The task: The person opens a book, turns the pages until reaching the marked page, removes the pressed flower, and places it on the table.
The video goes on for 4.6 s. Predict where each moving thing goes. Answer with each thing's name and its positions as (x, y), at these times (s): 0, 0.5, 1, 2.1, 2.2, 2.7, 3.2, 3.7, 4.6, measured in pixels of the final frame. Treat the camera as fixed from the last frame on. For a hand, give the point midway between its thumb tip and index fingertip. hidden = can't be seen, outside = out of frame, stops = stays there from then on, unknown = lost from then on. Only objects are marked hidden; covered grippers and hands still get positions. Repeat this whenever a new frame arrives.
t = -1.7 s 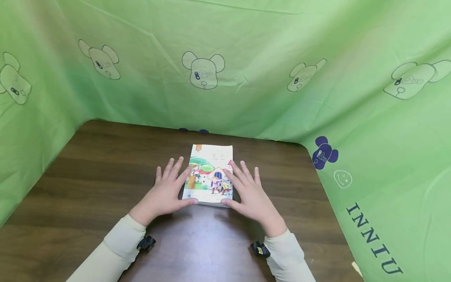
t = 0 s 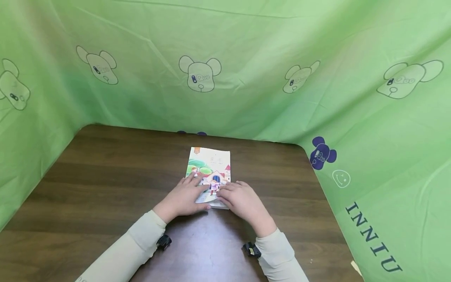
illustrated paperback book: (208, 177) (207, 177) (206, 177) (192, 175) stops
left hand: (223, 195) (218, 190) (210, 181) (185, 186) (186, 188) (194, 197) (201, 196) (204, 197) (183, 172)
right hand: (229, 197) (235, 177) (234, 189) (229, 200) (229, 200) (232, 203) (232, 199) (233, 191) (234, 190)

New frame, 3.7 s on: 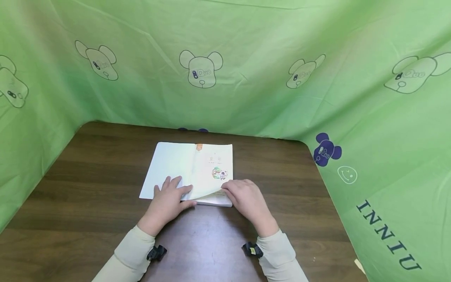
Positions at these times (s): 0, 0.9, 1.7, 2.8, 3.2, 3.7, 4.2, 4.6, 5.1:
left hand: (205, 195) (184, 170) (194, 174) (193, 189) (200, 192) (204, 198) (207, 196) (205, 192) (193, 175)
right hand: (235, 189) (236, 188) (231, 197) (235, 200) (236, 197) (238, 193) (238, 191) (243, 182) (240, 186)

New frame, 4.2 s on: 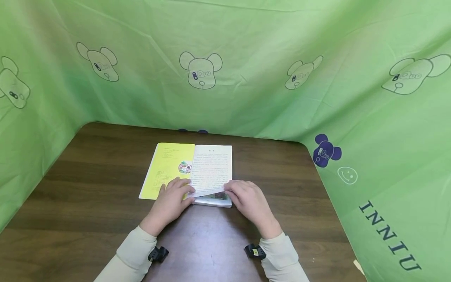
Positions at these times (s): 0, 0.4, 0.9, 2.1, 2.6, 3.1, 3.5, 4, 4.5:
left hand: (206, 196) (205, 193) (192, 175) (199, 190) (201, 196) (202, 199) (206, 201) (204, 190) (185, 176)
right hand: (237, 191) (242, 182) (239, 186) (231, 201) (233, 200) (238, 201) (238, 192) (239, 186) (233, 196)

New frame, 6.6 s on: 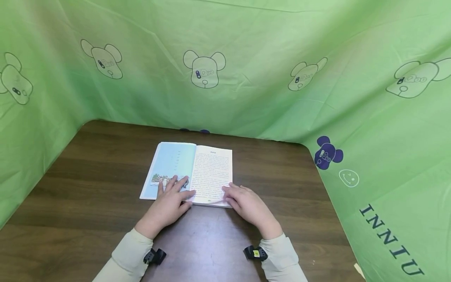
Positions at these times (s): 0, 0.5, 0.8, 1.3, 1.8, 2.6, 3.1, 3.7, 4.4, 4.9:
left hand: (205, 198) (207, 198) (205, 196) (197, 180) (192, 178) (197, 185) (197, 192) (204, 194) (206, 197) (203, 190)
right hand: (238, 199) (238, 191) (240, 187) (242, 183) (233, 197) (236, 201) (239, 204) (238, 194) (239, 191) (244, 185)

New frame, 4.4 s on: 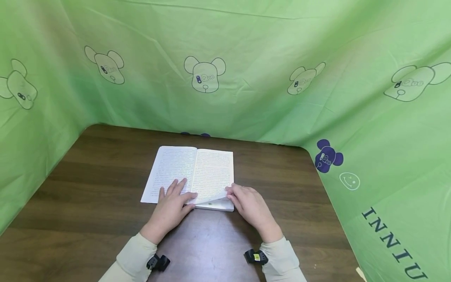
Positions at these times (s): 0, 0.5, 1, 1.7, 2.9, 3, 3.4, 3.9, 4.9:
left hand: (207, 200) (204, 193) (194, 180) (197, 185) (201, 194) (202, 195) (206, 200) (207, 200) (201, 190)
right hand: (240, 194) (245, 187) (234, 205) (238, 206) (240, 203) (240, 202) (239, 196) (239, 194) (243, 189)

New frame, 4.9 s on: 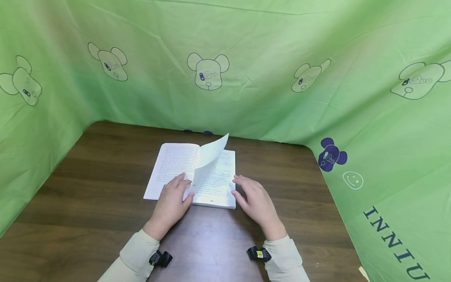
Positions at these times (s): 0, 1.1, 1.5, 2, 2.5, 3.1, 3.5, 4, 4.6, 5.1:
left hand: (203, 187) (193, 177) (199, 185) (202, 191) (207, 195) (212, 200) (211, 198) (205, 184) (184, 172) (196, 187)
right hand: (245, 187) (238, 201) (239, 200) (239, 201) (243, 203) (241, 195) (241, 193) (244, 184) (235, 199) (236, 200)

